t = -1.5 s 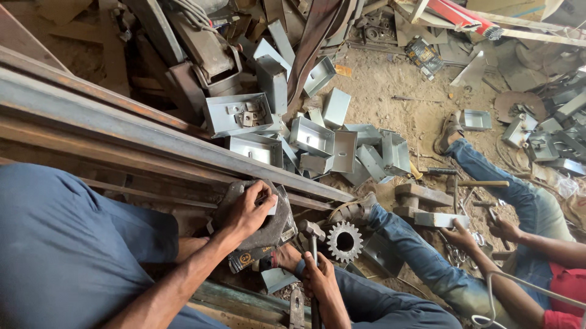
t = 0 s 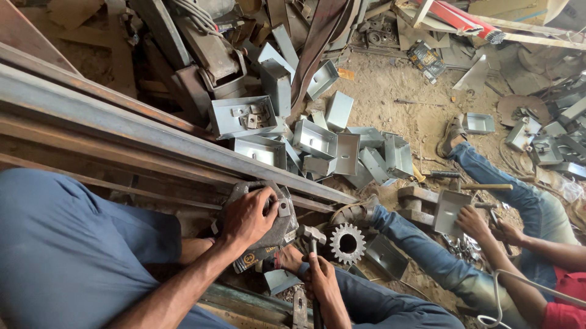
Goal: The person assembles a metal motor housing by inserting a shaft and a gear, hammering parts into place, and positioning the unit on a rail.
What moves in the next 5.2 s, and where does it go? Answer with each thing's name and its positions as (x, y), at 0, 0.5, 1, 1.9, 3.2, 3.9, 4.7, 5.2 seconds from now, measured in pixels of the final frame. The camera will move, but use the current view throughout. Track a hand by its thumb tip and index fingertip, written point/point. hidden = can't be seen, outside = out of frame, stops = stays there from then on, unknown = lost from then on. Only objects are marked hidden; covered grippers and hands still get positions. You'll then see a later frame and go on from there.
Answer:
ball-peen hammer: (314, 254) (315, 253) (314, 250) (304, 247) (311, 250) stops

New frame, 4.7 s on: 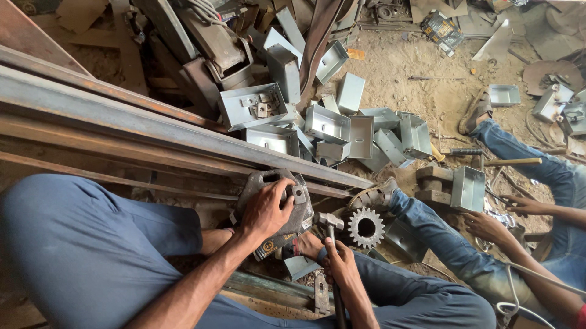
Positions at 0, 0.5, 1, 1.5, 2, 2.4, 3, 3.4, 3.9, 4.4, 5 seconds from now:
ball-peen hammer: (331, 240) (333, 240) (333, 238) (341, 233) (338, 196) (312, 194) (330, 201) (337, 213) stops
left hand: (294, 197)/(292, 185) (294, 197)/(292, 185) (295, 196)/(293, 184) (288, 189)/(276, 170) (285, 211)/(262, 173) (284, 211)/(262, 177) (295, 209)/(285, 179) (293, 205)/(296, 192) (296, 206)/(292, 201) (288, 201)/(290, 204) (286, 191)/(282, 176)
right hand: (327, 239)/(322, 250) (328, 239)/(322, 249) (328, 237)/(322, 247) (341, 240)/(336, 240) (337, 216)/(339, 190) (314, 215)/(311, 186) (324, 216)/(336, 190) (330, 227)/(343, 202) stops

